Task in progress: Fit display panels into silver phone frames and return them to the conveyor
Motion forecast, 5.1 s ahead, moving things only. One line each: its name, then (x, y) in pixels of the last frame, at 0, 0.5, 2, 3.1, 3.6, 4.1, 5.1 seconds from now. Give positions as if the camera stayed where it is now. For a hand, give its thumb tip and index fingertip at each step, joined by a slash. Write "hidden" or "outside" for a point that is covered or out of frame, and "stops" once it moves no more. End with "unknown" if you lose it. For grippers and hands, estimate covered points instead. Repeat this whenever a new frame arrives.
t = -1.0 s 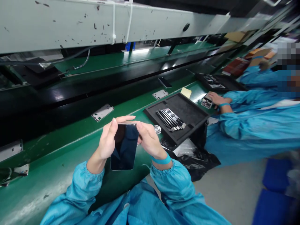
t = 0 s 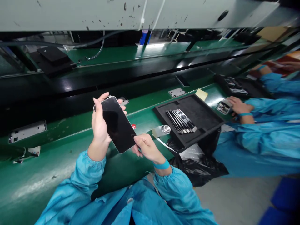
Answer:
silver phone frame: (116, 124) (118, 123) (158, 89) (166, 84) stops
black display panel: (116, 124) (118, 123) (158, 89) (166, 84) stops
silver phone frame: (177, 92) (177, 92) (177, 92) (179, 83) (135, 96) (133, 144) (123, 119)
black display panel: (186, 120) (186, 120) (186, 120) (187, 118) (191, 117) (156, 120) (125, 102)
clear film with red tab: hidden hidden (181, 115) (187, 116) (191, 116) (156, 117) (136, 110)
left hand: (93, 95)/(108, 94) (93, 95)/(105, 94) (163, 73)/(156, 72) (187, 83)/(184, 74) (137, 72)/(146, 75) (133, 116)/(153, 117) (125, 112)/(130, 102)
right hand: (132, 138)/(135, 156) (122, 148)/(121, 162) (183, 120)/(187, 115) (188, 121)/(192, 118) (188, 121)/(196, 122) (157, 123)/(155, 127) (143, 109)/(140, 115)

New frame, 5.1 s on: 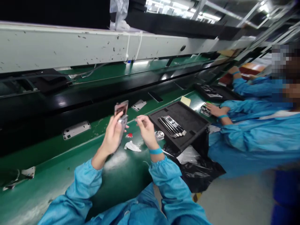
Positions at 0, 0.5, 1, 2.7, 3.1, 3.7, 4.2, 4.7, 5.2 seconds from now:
silver phone frame: (120, 130) (106, 137) (124, 143) (105, 141) (108, 151) (122, 138) (129, 136) (128, 138) (135, 146)
black display panel: (121, 114) (124, 117) hidden (137, 150) (163, 159) (140, 138) (128, 141) (122, 138) (119, 142)
left hand: (122, 123)/(125, 113) (97, 116)/(121, 112) (100, 123)/(130, 117) (83, 129)/(103, 109) (65, 143)/(92, 113) (110, 135)/(114, 116) (114, 123)/(112, 113) (119, 126)/(118, 117) (104, 119)/(123, 117)
right hand: (137, 119)/(136, 125) (130, 132)/(130, 134) unknown

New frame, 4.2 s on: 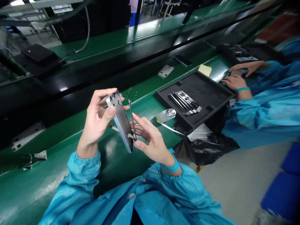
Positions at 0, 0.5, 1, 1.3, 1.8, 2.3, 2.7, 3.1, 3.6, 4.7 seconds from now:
silver phone frame: (121, 121) (122, 121) (124, 126) (139, 141) (120, 122) (119, 119) (123, 113) (181, 58) hidden hidden
black display panel: (132, 122) (125, 119) (124, 126) (139, 141) (120, 122) (119, 119) (123, 113) (181, 58) hidden hidden
silver phone frame: (165, 71) (165, 71) (165, 71) (165, 71) (165, 71) (165, 71) (165, 71) (165, 71) (165, 71) (286, 12)
left hand: (111, 102)/(111, 90) (119, 105)/(118, 94) (98, 98)/(124, 94) (125, 105)/(146, 108) (90, 88)/(107, 87) (88, 92)/(99, 86) (81, 91)/(97, 87) (147, 41)/(151, 47) unknown
right hand: (134, 146)/(128, 114) (125, 141)/(125, 109) (130, 129)/(126, 103) (156, 108)/(145, 127) (137, 125)/(126, 138) (122, 137)/(133, 145) (119, 139)/(124, 142) (205, 102)/(184, 110) (188, 100)/(191, 95) (186, 104)/(191, 98)

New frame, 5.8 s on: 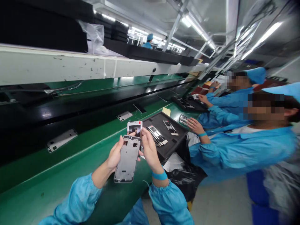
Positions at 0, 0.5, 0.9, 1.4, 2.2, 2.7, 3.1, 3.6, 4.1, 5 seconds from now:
silver phone frame: (127, 159) (131, 142) (104, 135) (105, 153) (110, 159) (106, 139) (109, 141) (112, 146) (113, 146) (102, 145)
black display panel: (135, 131) (131, 131) (102, 112) (116, 123) (156, 138) (125, 151) (121, 150) (113, 144) (113, 147) (103, 147)
clear film with red tab: (135, 130) (134, 128) (117, 146) hidden hidden hidden hidden hidden hidden hidden
left hand: (123, 134)/(135, 133) (133, 153)/(135, 131) (97, 125)/(107, 115) (91, 120)/(116, 119) (90, 124)/(115, 119) (82, 118)/(92, 109) (91, 129)/(99, 113) (108, 135)/(107, 123) (100, 125)/(114, 122) (88, 121)/(98, 120)
right hand: (142, 134)/(136, 129) (141, 121)/(139, 123) (120, 137)/(121, 142) (129, 137)/(120, 137) (153, 155)/(133, 142) (129, 172)/(125, 150) (125, 173)/(121, 147) (114, 165)/(116, 138) (118, 156)/(118, 134) (121, 163)/(121, 178)

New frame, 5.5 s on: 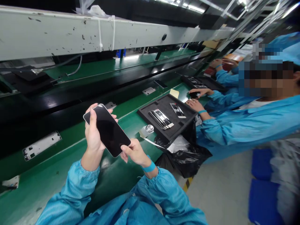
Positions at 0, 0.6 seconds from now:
left hand: (92, 105)/(97, 106) (84, 104)/(95, 105)
right hand: (121, 145)/(127, 160) (110, 153)/(115, 162)

